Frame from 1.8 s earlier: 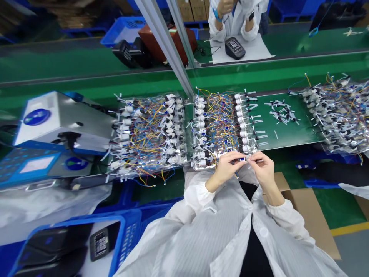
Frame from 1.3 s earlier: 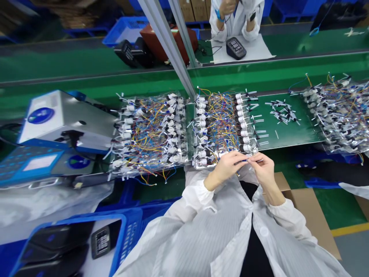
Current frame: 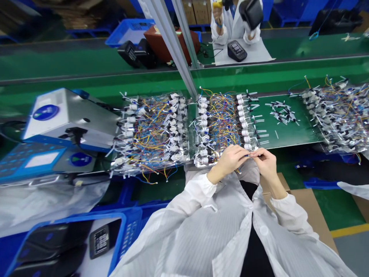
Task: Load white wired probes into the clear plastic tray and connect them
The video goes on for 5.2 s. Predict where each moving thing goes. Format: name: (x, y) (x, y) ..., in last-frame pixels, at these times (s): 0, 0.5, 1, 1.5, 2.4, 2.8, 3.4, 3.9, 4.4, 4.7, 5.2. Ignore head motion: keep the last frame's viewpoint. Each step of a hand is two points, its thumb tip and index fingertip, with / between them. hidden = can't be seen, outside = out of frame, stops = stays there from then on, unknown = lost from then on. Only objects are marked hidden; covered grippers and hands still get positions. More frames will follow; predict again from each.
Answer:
white probe with yellow and blue wires: hidden (252, 153) (298, 144) (299, 148) (273, 113) (298, 117) (267, 121) stops
white probe with colored wires: hidden hidden hidden hidden hidden hidden (222, 136) (246, 149) (246, 156) (247, 161) (247, 169)
left hand: (249, 159)/(250, 156) (243, 160)/(246, 153) (243, 149)/(241, 136) (249, 143)/(253, 138) (245, 75)/(244, 75) (215, 40)/(217, 41) (234, 71)/(238, 73) (229, 133)/(229, 119) (247, 178)/(242, 174) (246, 175)/(244, 172) (237, 167)/(233, 163)
right hand: (251, 155)/(252, 157) (261, 144)/(262, 144) (331, 151)/(332, 152) (334, 155)/(338, 157) (301, 87)/(301, 91) (357, 70)/(354, 77) (272, 111)/(271, 104) (241, 156)/(237, 149) (242, 179)/(234, 173) (243, 179)/(232, 158) (245, 173)/(241, 150)

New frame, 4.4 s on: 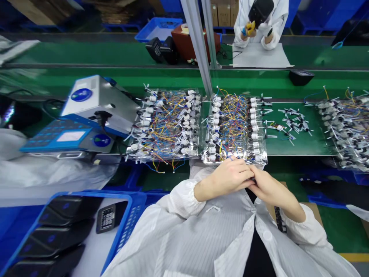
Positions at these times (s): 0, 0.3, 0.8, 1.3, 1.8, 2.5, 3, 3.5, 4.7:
white probe with colored wires: (255, 160) (254, 165) (254, 173) (259, 159) stops
left hand: (254, 182)/(249, 178) (253, 179)/(252, 175) (246, 170)/(242, 165) (202, 142)/(200, 140) (252, 148)/(252, 142) (256, 148)/(256, 144) (260, 150)/(260, 146) (258, 149)/(258, 146) (255, 154)/(260, 152)
right hand: (248, 183)/(242, 175) (249, 183)/(242, 160) (253, 176)/(251, 153) (267, 154)/(269, 144) (278, 150)/(279, 148) (262, 147)/(264, 145) (259, 149)/(261, 148) (259, 149)/(260, 148) (257, 152)/(258, 153)

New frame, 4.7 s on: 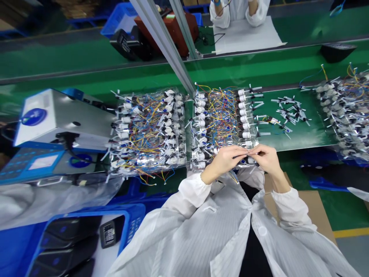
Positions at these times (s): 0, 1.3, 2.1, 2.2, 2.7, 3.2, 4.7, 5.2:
white probe with yellow and blue wires: (273, 121) (273, 121) (273, 122) (273, 122) (296, 124) (234, 150) outside (264, 159)
left hand: (246, 157)/(251, 155) (246, 156)/(249, 153) (246, 161)/(249, 154) (245, 162)/(249, 155) (248, 146)/(252, 135) (250, 152)/(252, 139) unknown
right hand: (249, 154)/(250, 156) (250, 153)/(252, 154) (278, 130)/(281, 125) (275, 130)/(277, 127) (342, 63)/(339, 71) unknown

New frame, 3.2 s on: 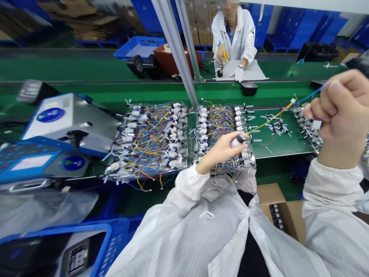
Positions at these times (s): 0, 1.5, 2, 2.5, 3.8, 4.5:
white probe with yellow and blue wires: (238, 141) (258, 184) (259, 147) (246, 141) stops
left hand: (247, 146)/(248, 139) (147, 5)/(160, 23) (169, 113)/(168, 118) (207, 138)/(202, 130) (243, 146)/(242, 145) (241, 152)/(242, 150)
right hand: (329, 85)/(325, 91) (256, 180)/(256, 181) (265, 148)/(268, 148) (262, 148)/(263, 147) (244, 146)/(247, 143) (244, 148)/(246, 151)

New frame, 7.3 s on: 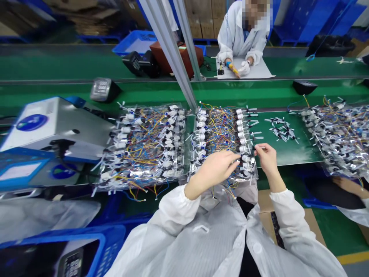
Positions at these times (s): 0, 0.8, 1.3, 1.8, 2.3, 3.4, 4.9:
white probe with yellow wire: (243, 149) (283, 132) (289, 133) (284, 131) (283, 119) (314, 128) (245, 147)
left hand: (239, 164)/(241, 159) (235, 140)/(237, 136) (237, 145)/(237, 141) (237, 126)/(235, 127) (224, 113)/(219, 114) (222, 132)/(218, 126) (242, 151)/(241, 147)
right hand: (256, 146)/(256, 146) (319, 125)/(319, 128) (323, 124)/(322, 128) (323, 116)/(324, 118) (328, 111)/(327, 113) (354, 119)/(353, 123) (244, 150)/(245, 146)

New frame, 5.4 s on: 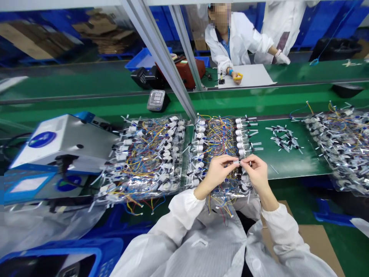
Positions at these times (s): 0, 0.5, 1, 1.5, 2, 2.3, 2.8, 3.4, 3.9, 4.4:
white probe with yellow wire: hidden hidden hidden hidden (242, 162) (239, 159) (245, 162) (244, 161) (257, 146) (282, 145)
left hand: (240, 164)/(239, 161) (239, 165)/(239, 162) (236, 168)/(240, 165) (237, 166)/(239, 163) (234, 161)/(237, 157) (234, 154)/(234, 151) (243, 164)/(245, 162) (238, 170)/(240, 164) (224, 152)/(229, 145) (238, 145)/(241, 146)
right hand: (242, 162)/(243, 162) (241, 163)/(243, 165) (238, 165)/(240, 167) (240, 162)/(243, 164) (253, 158)/(255, 151) (250, 165)/(253, 161) (254, 174)/(251, 170) (253, 161)/(254, 155) (276, 142)/(279, 143) (316, 143)/(317, 147)

